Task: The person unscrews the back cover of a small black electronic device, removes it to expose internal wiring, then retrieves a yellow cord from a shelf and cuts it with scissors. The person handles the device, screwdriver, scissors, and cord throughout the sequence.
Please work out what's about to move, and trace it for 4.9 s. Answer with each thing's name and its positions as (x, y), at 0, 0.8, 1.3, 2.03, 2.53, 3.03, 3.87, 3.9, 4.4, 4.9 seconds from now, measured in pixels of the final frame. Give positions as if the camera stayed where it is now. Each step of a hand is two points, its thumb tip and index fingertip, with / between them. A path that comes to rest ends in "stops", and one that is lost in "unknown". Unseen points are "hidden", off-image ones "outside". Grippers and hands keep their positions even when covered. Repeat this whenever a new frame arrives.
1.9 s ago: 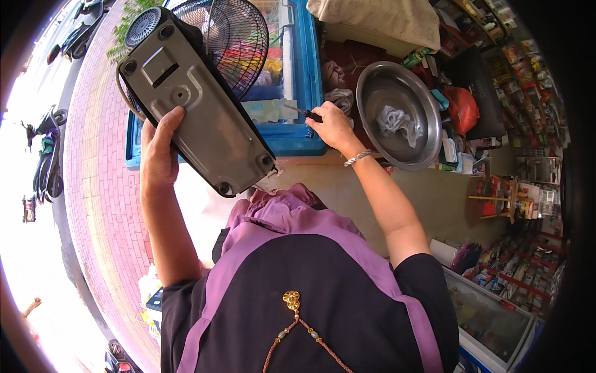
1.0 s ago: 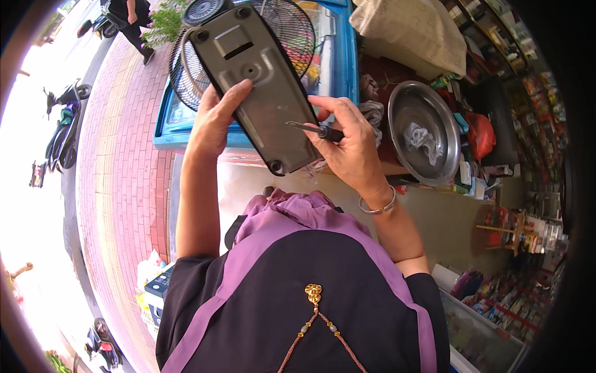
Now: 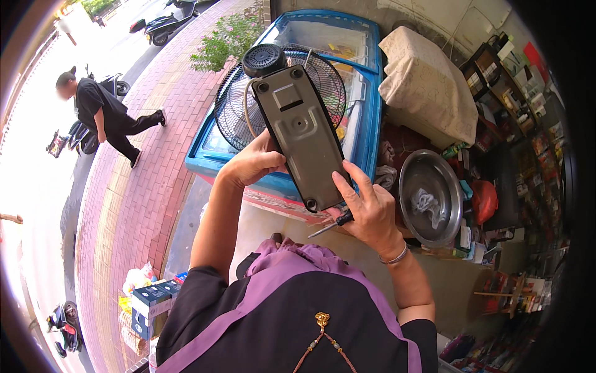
black electric fan: (287, 112) (285, 113) (276, 118) (268, 112) (264, 111) (260, 122) (314, 129) (317, 131) (321, 143) (327, 154)
gray fan base cover: (304, 138) (318, 137) (389, 132) (352, 131) (355, 129) (356, 116) hidden hidden hidden hidden
black-handled screwdriver: (337, 222) (387, 167) (421, 142) (366, 134) (364, 126) (337, 109) (387, 138) (389, 140) (391, 148) (411, 175)
wire with white sleeve: hidden hidden (324, 153) (291, 165) (282, 166) (296, 169) (333, 197) (335, 199) (338, 208) (346, 203)
left hand: (285, 159)/(295, 127) (290, 154)/(300, 124) (265, 151)/(278, 127) (242, 157)/(255, 138) (224, 159)/(243, 132) (231, 155)/(247, 131) (277, 165)/(300, 136) (280, 165)/(304, 136) (296, 171)/(305, 145) (299, 181)/(303, 144)
right hand: (336, 206)/(339, 174) (354, 164)/(354, 168) (402, 141)/(402, 142) (365, 138)/(371, 140) (361, 130)/(366, 129) (326, 104)/(326, 115) (370, 134)/(376, 146) (371, 137)/(377, 149) (375, 145)/(378, 154) (393, 171)/(386, 173)

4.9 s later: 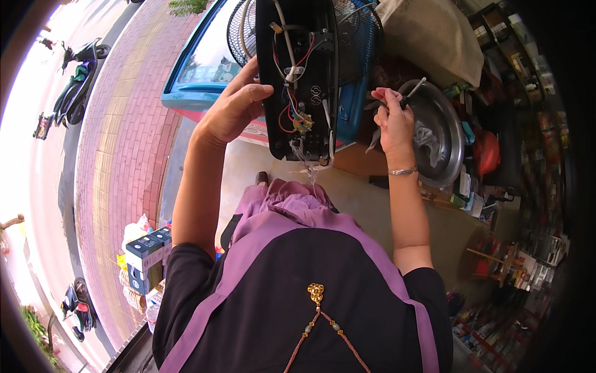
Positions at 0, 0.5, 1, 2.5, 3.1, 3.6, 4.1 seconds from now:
black electric fan: (302, 61) (308, 60) (315, 59) (302, 38) stops
black-handled screwdriver: (407, 98) (349, 176) (408, 199) (419, 170) (404, 166) (404, 161) (391, 128)
wire with white sleeve: (328, 117) (339, 127) (369, 129) (354, 126) (344, 116) (339, 101) (337, 81)
left hand: (268, 91)/(276, 55) (280, 117)/(290, 61) (286, 117)/(290, 62) (330, 111)/(332, 106) (333, 112)/(329, 92) (333, 101)/(316, 74) (331, 100)/(321, 84)
right hand: (386, 91)/(379, 93) (331, 165)/(343, 167) (381, 167)/(377, 172) (379, 157)/(371, 154) (365, 150)/(365, 148) (363, 141)/(363, 140) (346, 110)/(356, 98)

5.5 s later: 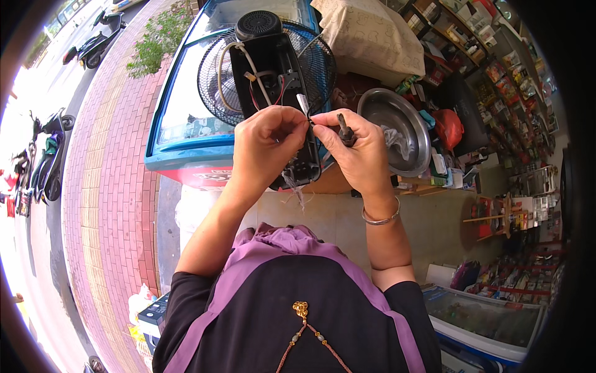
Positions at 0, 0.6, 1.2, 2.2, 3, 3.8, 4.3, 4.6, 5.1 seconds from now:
black-handled screwdriver: (345, 131) (345, 131) (338, 131) (395, 146) (350, 145) hidden hidden hidden hidden
left hand: (301, 129)/(299, 125) (310, 125)/(307, 124) (314, 126)/(312, 121) (302, 118)/(299, 121) (302, 142)/(300, 125) (363, 184)/(351, 146) (431, 208)/(428, 189) (455, 207)/(457, 201) (492, 199)/(494, 195)
right hand: (317, 131)/(320, 124) (327, 131)/(328, 126) (325, 132)/(329, 122) (372, 148)/(373, 148) (335, 156)/(337, 149) (360, 244)/(360, 243) (418, 249)/(416, 252) (451, 223)/(443, 232) (417, 304)/(414, 305)

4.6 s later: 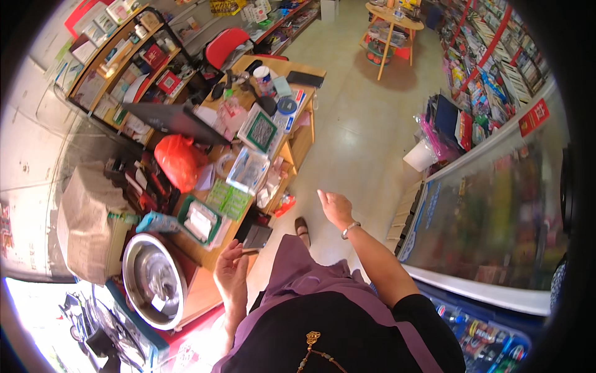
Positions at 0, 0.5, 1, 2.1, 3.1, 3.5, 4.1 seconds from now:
left hand: (245, 258)/(238, 250) (317, 87)/(314, 79) (339, 38)/(333, 36) (308, 36)/(300, 39) (270, 52)/(264, 58) (249, 42)/(242, 48) (253, 40)/(248, 45)
right hand: (319, 194)/(328, 207) (422, 241)/(422, 244) (416, 114)/(416, 117) (315, 37)/(313, 38) (247, 43)/(240, 42) (225, 41)/(220, 41) (179, 52)/(177, 53)

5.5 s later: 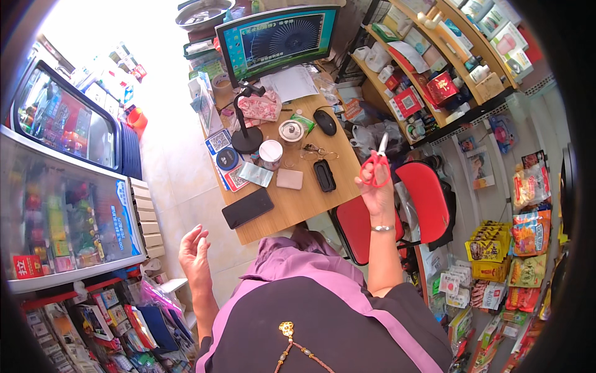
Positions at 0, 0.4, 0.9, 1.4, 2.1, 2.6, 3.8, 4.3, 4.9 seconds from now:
red-handled scissors: (378, 162) (305, 97) (288, 90) (299, 69) (301, 84) (281, 69) (283, 97) (302, 63) (337, 70)
red and white patterned plastic bag: (260, 105) (260, 105) (268, 100) (272, 76) (246, 104) stops
left hand: (206, 238)/(202, 226) (195, 260)/(191, 253) (207, 250)/(202, 245) (209, 231)/(205, 225) (210, 229)/(207, 224) (214, 228)/(210, 223) (220, 240)/(217, 235) (222, 238)/(219, 232) (225, 226)/(223, 222)
right hand: (381, 168)/(380, 153) (295, 107)/(305, 93) (291, 102)/(292, 91) (299, 78)/(302, 68) (289, 91)/(299, 91) (272, 74)/(280, 74) (279, 108)/(276, 97) (293, 76)/(296, 68) (329, 76)/(333, 73)

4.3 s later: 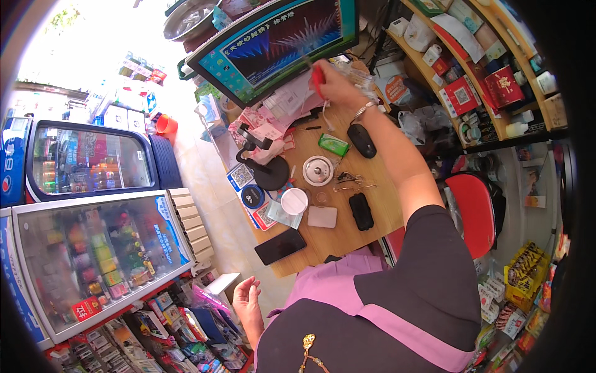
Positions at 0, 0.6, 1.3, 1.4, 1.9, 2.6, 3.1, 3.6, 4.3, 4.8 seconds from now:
red-handled scissors: (317, 76) (367, 76) (333, 102) (338, 99) (400, 72) (388, 190) (395, 230) (321, 315) (361, 372) (414, 371)
pale yellowish cord: hidden hidden (350, 79) (352, 80) (352, 94) (362, 202) (345, 213) (345, 213) hidden hidden
left hand: (254, 287)/(251, 280) (256, 277)/(254, 271) (254, 287)/(251, 281) (254, 286)/(251, 280) (250, 281)/(248, 274) (219, 295)/(219, 289) (225, 292)/(225, 286) (292, 301)/(296, 299) outside outside
right hand: (311, 86)/(312, 75) (359, 78)/(363, 73) (330, 107)/(340, 104) (334, 106)/(343, 103) (367, 79)/(378, 63) (368, 191)/(380, 185) (383, 226)/(381, 206) (311, 316)/(319, 297) (355, 372)/(372, 370) outside

